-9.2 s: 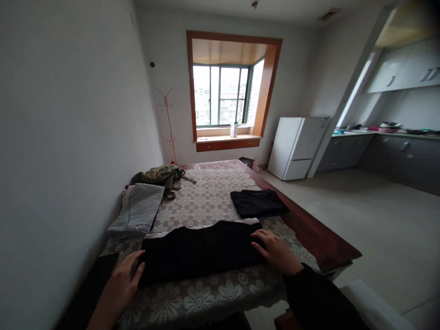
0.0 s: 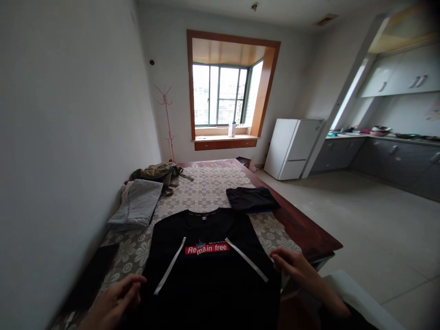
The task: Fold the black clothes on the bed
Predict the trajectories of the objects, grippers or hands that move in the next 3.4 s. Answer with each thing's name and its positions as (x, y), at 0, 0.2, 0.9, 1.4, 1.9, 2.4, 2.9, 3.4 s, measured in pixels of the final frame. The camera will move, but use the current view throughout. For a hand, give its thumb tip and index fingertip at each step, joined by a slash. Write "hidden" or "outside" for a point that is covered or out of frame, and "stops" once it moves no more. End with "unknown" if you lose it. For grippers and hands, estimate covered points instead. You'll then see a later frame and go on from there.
black T-shirt with red "Remain free" print: (207, 266) (207, 266) (206, 259) (206, 260) (205, 256) (205, 261) stops
left hand: (142, 285)/(147, 286) (154, 242)/(155, 234) (160, 227)/(158, 224) (163, 230)/(163, 225) (158, 233)/(158, 217) (161, 252)/(159, 237) (168, 246)/(166, 238) (184, 239)/(185, 225)
right hand: (270, 255)/(268, 260) (252, 222)/(252, 219) (247, 222)/(244, 212) (248, 229)/(241, 214) (249, 226)/(241, 207) (248, 239)/(241, 221) (238, 241)/(236, 226) (228, 229)/(226, 218)

